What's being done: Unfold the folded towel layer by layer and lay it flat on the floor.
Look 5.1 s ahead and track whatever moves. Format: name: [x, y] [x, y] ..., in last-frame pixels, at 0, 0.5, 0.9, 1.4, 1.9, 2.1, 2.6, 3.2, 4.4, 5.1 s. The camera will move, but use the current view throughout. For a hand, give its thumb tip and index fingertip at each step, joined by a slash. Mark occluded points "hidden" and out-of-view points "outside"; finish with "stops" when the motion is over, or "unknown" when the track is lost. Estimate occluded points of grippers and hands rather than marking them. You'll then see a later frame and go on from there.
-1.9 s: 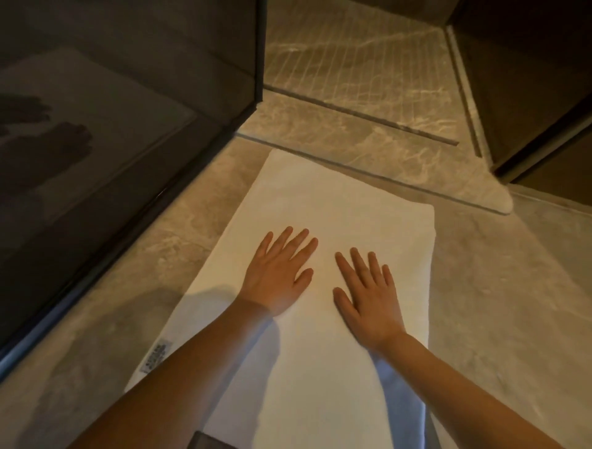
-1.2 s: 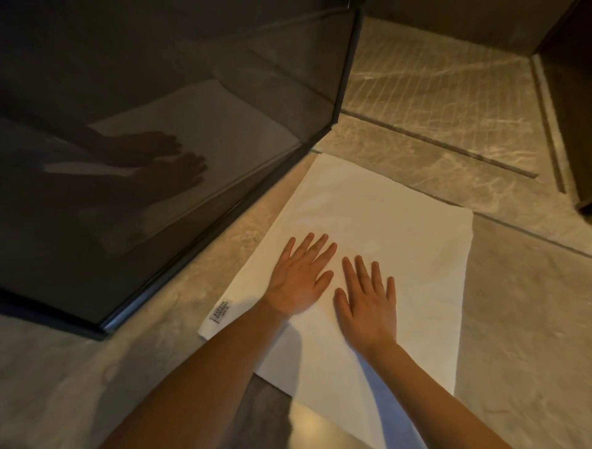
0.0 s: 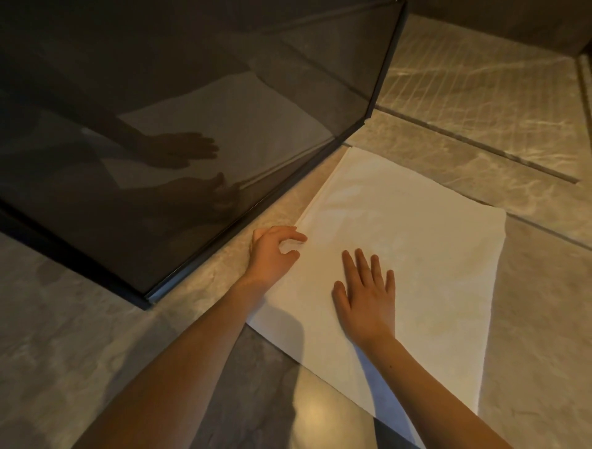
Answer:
white towel: [388, 270] [379, 276] [379, 285] [387, 288] [465, 309] [482, 315] [489, 326] [474, 323] [457, 307] [470, 310]
left hand: [296, 252]/[306, 239] [302, 252]/[315, 228] [343, 264]/[364, 241] [411, 285]/[441, 257] outside outside outside outside outside outside/[591, 316]
right hand: [338, 282]/[347, 252] [345, 218]/[342, 196] [370, 220]/[376, 216] [486, 234]/[456, 194] outside outside outside outside outside outside

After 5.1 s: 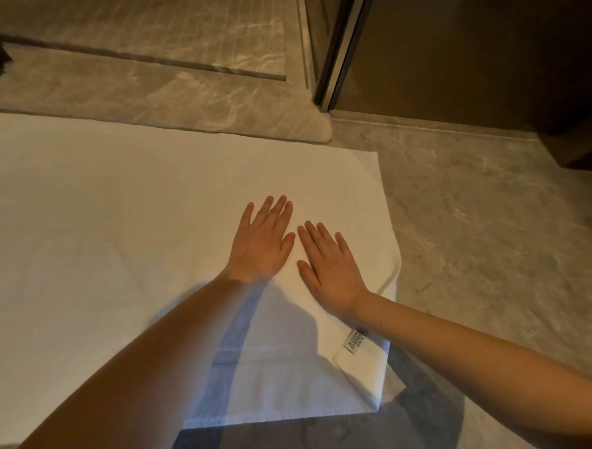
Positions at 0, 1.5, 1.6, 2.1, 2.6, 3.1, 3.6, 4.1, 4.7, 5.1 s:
white towel: [162, 255] [194, 239] [198, 236] [199, 237] [193, 252] [176, 255] [166, 255] [168, 261] [156, 270] [143, 259]
left hand: [290, 231]/[286, 204] [259, 176]/[255, 152] [252, 176]/[249, 153] [249, 179]/[247, 155] [255, 223]/[253, 192] [246, 235]/[243, 207] [225, 294]/[222, 261] [279, 345]/[278, 304] [204, 312]/[195, 266] [202, 299]/[195, 256]
right hand: [301, 261]/[302, 230] [267, 170]/[269, 147] [256, 169]/[257, 147] [349, 174]/[359, 155] [264, 214]/[269, 187] [354, 231]/[366, 206] [369, 301]/[376, 268] [315, 340]/[321, 298] [286, 227]/[268, 160] [181, 263]/[197, 228]

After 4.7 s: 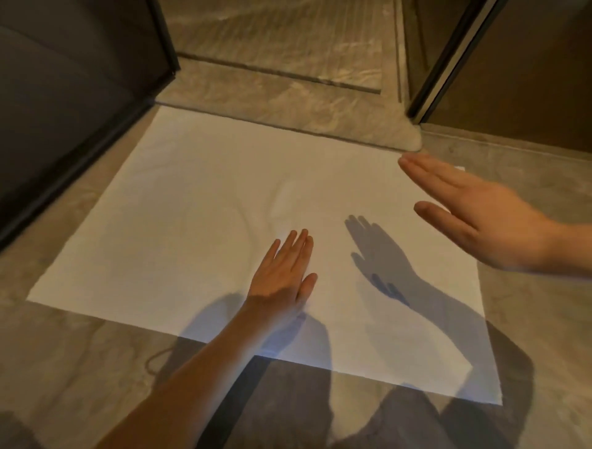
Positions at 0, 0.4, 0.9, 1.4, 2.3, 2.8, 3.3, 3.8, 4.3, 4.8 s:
white towel: [282, 231] [266, 225] [280, 225] [286, 229] [276, 225] [256, 224] [257, 223] [279, 222] [283, 224] [281, 230]
left hand: [314, 269]/[309, 234] [304, 263]/[302, 229] [204, 241]/[196, 217] [164, 272]/[153, 246] [246, 223]/[242, 200] [314, 270]/[322, 243] [314, 263]/[319, 236] [210, 205]/[198, 182] [263, 204]/[266, 181] [299, 183]/[300, 164]
right hand: [419, 202]/[403, 154] [297, 231]/[309, 207] [313, 247]/[325, 224] [298, 276]/[317, 250] [336, 248]/[353, 227] [356, 283]/[379, 263] [347, 273]/[371, 252] [287, 218]/[299, 194] [292, 223]/[302, 199] [299, 192]/[312, 170]

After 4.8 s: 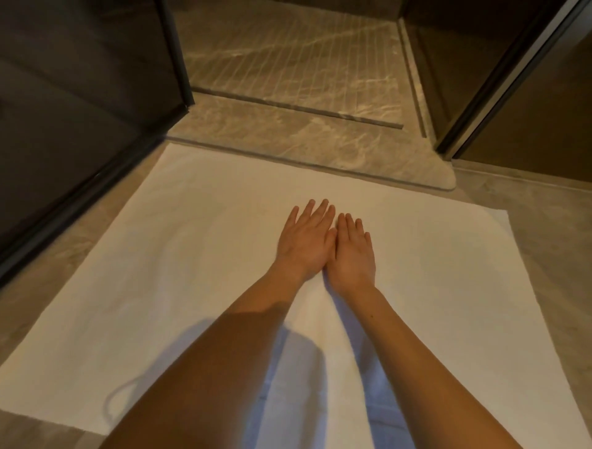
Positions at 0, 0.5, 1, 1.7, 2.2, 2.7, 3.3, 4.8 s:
left hand: [331, 227]/[330, 205] [239, 214]/[231, 191] [317, 317]/[320, 291] [258, 260]/[256, 230] [184, 235]/[175, 208] [263, 212]/[266, 189] [219, 247]/[217, 218] [216, 314]/[214, 273]
right hand: [332, 238]/[344, 212] [328, 237]/[336, 212] [328, 266]/[335, 241] [266, 245]/[275, 219] [272, 228]/[282, 204] [281, 220]/[295, 196] [267, 223]/[283, 198] [345, 312]/[365, 280]

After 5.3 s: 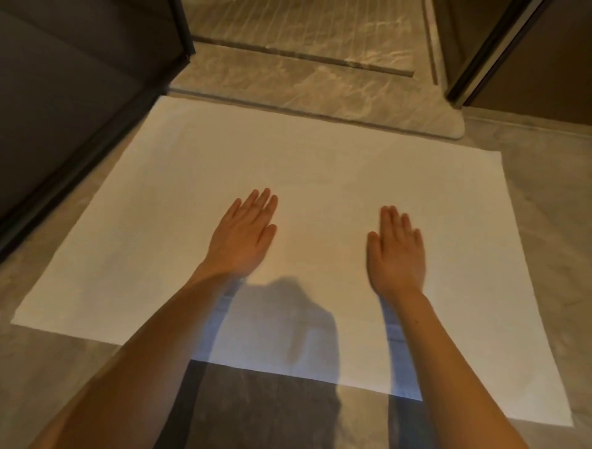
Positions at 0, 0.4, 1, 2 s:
left hand: [269, 226]/[271, 199] [315, 285]/[315, 252] [323, 232]/[327, 204] [291, 249]/[290, 218]
right hand: [376, 235]/[388, 210] [329, 276]/[340, 245] [337, 225]/[346, 201] [327, 255]/[337, 228]

